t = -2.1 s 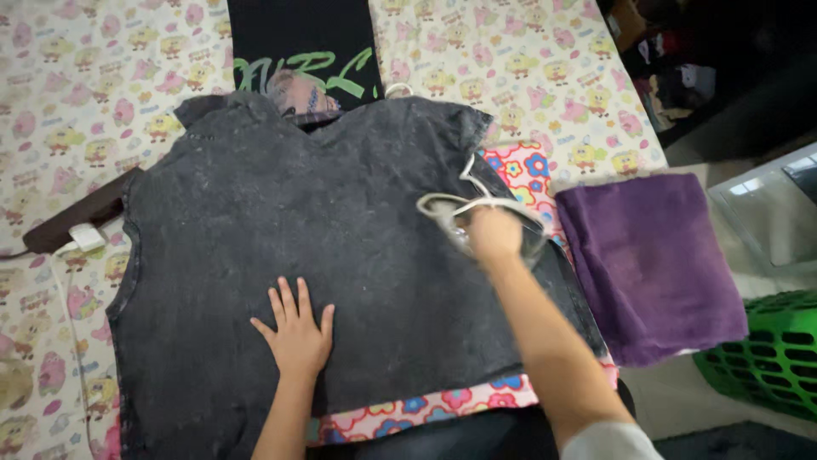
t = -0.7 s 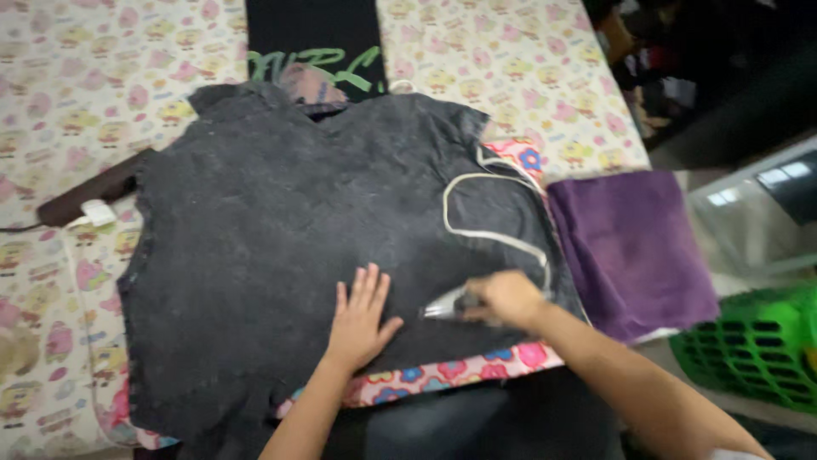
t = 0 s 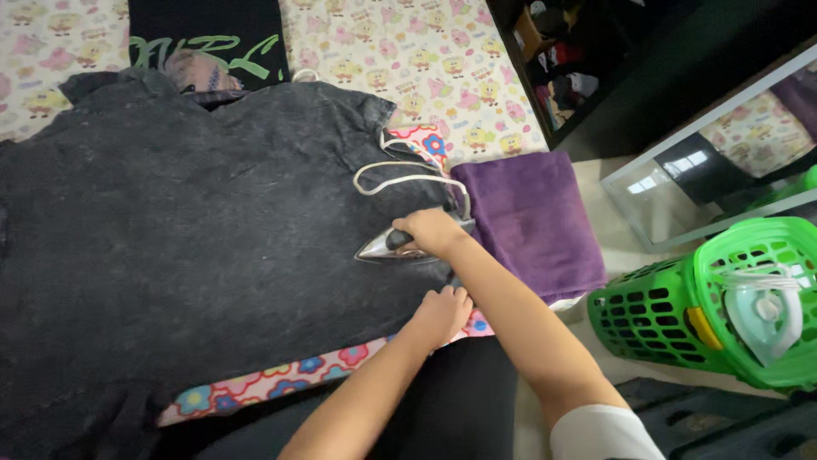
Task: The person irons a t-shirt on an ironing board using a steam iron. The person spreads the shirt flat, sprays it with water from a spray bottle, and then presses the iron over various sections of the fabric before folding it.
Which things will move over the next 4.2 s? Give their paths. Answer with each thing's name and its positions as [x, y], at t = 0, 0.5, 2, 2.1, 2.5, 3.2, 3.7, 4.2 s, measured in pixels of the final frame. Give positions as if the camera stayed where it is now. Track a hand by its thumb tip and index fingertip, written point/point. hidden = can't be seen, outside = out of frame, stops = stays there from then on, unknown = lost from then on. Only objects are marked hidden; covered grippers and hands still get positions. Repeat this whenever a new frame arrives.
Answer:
silver iron with dark handle and white cord: [414, 240] [414, 243] [306, 266] [285, 238] [272, 176] [198, 179] [256, 328] [311, 262]
left hand: [461, 316]/[463, 306] [492, 315]/[489, 311] [247, 297]/[199, 279] [254, 297]/[199, 275] [256, 297]/[202, 272] [141, 266]/[85, 254] [184, 264]/[155, 242] [238, 269]/[211, 241]
right hand: [400, 254]/[398, 231] [399, 257]/[398, 228] [281, 281]/[293, 260] [264, 245]/[274, 231] [243, 183]/[262, 165] [173, 187]/[191, 165] [233, 347]/[246, 320] [286, 266]/[305, 250]

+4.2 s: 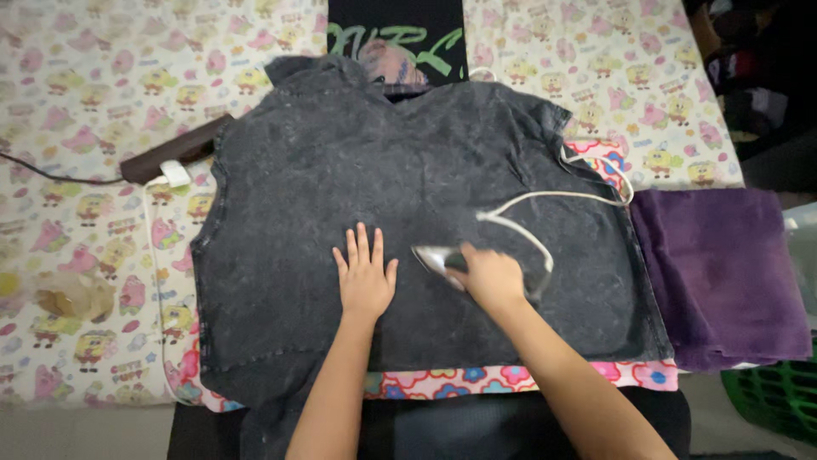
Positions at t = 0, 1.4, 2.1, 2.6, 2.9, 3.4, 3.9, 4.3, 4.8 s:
silver iron with dark handle and white cord: [472, 270] [550, 306] [569, 182] [572, 274] [597, 317] [763, 228] [734, 233] [732, 236] [774, 272]
left hand: [395, 259]/[376, 228] [467, 285]/[455, 251] [502, 294]/[489, 251] [505, 297]/[484, 253] [504, 295]/[486, 258] [561, 328]/[559, 280] [560, 323]/[557, 278] [555, 321]/[551, 278] [422, 292]/[401, 257]
right hand: [447, 268]/[467, 255] [518, 305]/[540, 296] [540, 179]/[562, 166] [545, 267]/[555, 245] [571, 305]/[581, 275] [760, 242]/[776, 237] [739, 240]/[745, 240] [739, 258]/[779, 248] [557, 298]/[577, 264]

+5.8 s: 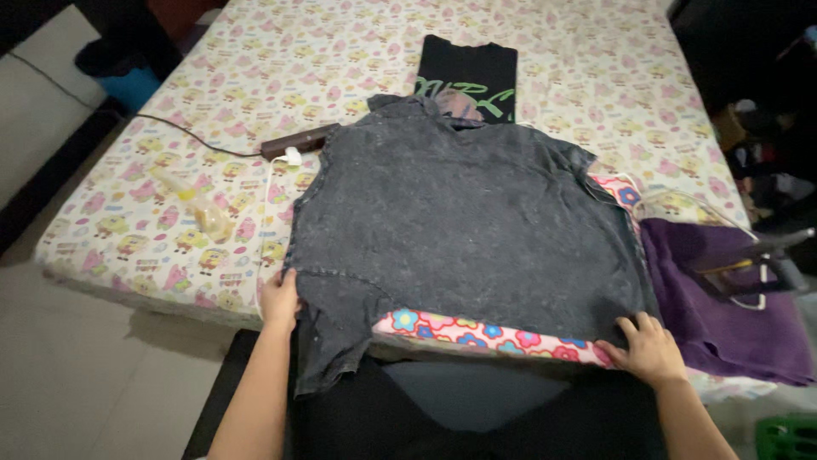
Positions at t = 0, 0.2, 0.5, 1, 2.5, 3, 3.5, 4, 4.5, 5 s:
dark gray acid-wash t-shirt: [453, 227] [453, 227] [453, 227] [453, 227] [454, 155] [507, 119] [501, 114] [463, 59] [515, 90] outside
left hand: [293, 272]/[293, 280] [292, 276]/[273, 283] [314, 327]/[301, 316] [284, 253]/[288, 254] [259, 132]/[256, 132] outside outside outside outside outside
right hand: [604, 344]/[620, 321] [627, 343]/[626, 325] [648, 336]/[652, 330] [663, 296]/[663, 289] [691, 194]/[704, 186] unknown

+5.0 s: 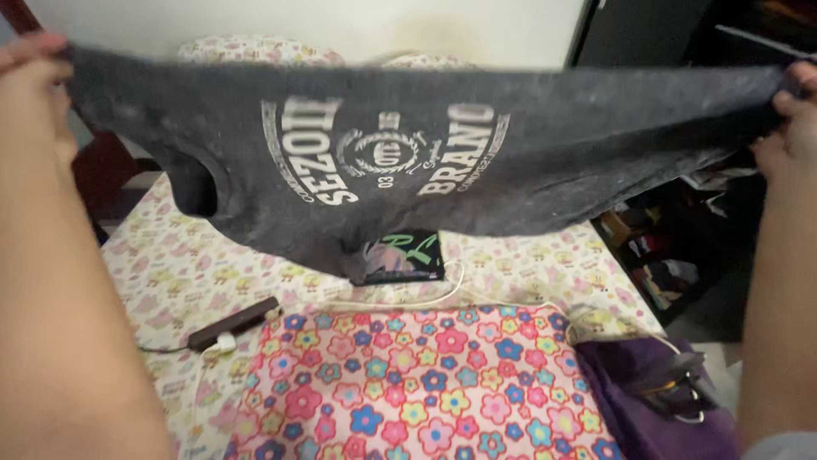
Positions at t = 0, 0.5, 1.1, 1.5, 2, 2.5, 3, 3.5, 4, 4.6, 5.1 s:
dark gray acid-wash t-shirt: [415, 153] [402, 355] [408, 374] [403, 372] [403, 377] [402, 374] [400, 377] [390, 381] stops
silver iron with dark handle and white cord: [668, 386] [668, 386] [668, 386] [668, 386] [668, 386] [668, 386] [668, 386] [668, 386] [668, 386] [614, 351] [465, 439]
left hand: [65, 75]/[57, 51] [191, 448]/[194, 427] outside outside [354, 448]/[359, 434] [359, 438]/[361, 419] [455, 454]/[440, 406] [479, 451]/[463, 405] outside/[465, 408] outside/[397, 433] outside/[363, 445]
right hand: [772, 107]/[791, 74] [631, 384]/[619, 363] [611, 442]/[610, 415] [609, 458]/[605, 435] [614, 448]/[616, 436] [594, 431]/[611, 420] [586, 397]/[599, 396] [486, 453]/[479, 421] [577, 436]/[579, 398] [621, 357]/[625, 347] [444, 449]/[460, 434]

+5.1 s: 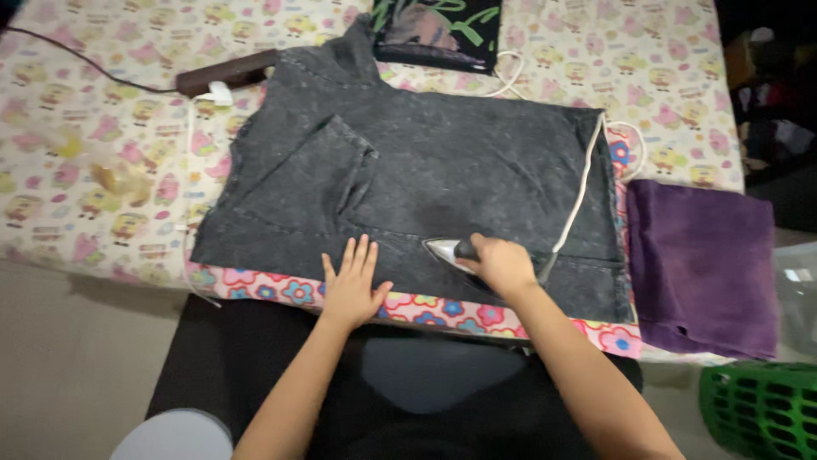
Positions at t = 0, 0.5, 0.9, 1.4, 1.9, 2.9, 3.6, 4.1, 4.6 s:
silver iron with dark handle and white cord: [485, 261] [474, 282] [572, 288] [570, 279] [410, 263] [391, 257] [528, 274] [554, 285] [369, 255]
left hand: [390, 287]/[372, 244] [406, 278]/[382, 242] [442, 297]/[436, 253] [435, 293]/[427, 249] [210, 253]/[179, 253] [216, 237]/[190, 225] [386, 282]/[373, 238] [380, 284]/[368, 243] [199, 250]/[177, 251]
right hand: [456, 263]/[476, 253] [455, 278]/[474, 263] [548, 288]/[566, 274] [552, 282]/[568, 264] [387, 266]/[408, 253] [365, 249]/[389, 236] [504, 276]/[521, 260] [530, 292]/[552, 279] [349, 263]/[369, 247]

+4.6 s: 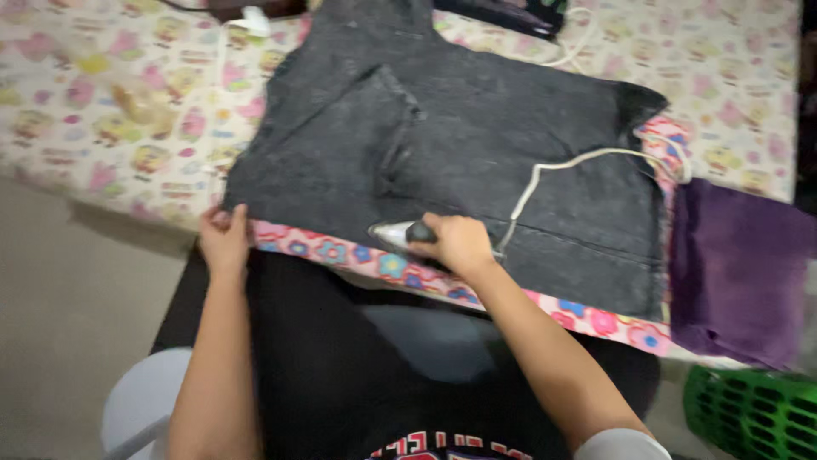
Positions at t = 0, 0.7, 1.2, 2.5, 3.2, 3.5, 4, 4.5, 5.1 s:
silver iron with dark handle and white cord: [431, 240] [355, 215] [337, 192] [316, 194] [304, 198] [348, 230] [474, 245] [508, 257] [518, 249]
left hand: [247, 208]/[223, 206] [259, 195]/[257, 171] [261, 199]/[257, 173] [260, 203]/[262, 204] [250, 208]/[246, 212] [239, 204]/[231, 199] [367, 272]/[357, 225] [391, 237]/[366, 192] [387, 157]/[374, 124]
right hand: [412, 247]/[433, 231] [322, 204]/[348, 194] [300, 179]/[325, 166] [278, 184]/[302, 169] [268, 197]/[287, 178] [317, 232]/[333, 208] [450, 238]/[473, 226] [486, 261]/[505, 236] [414, 147]/[409, 125]

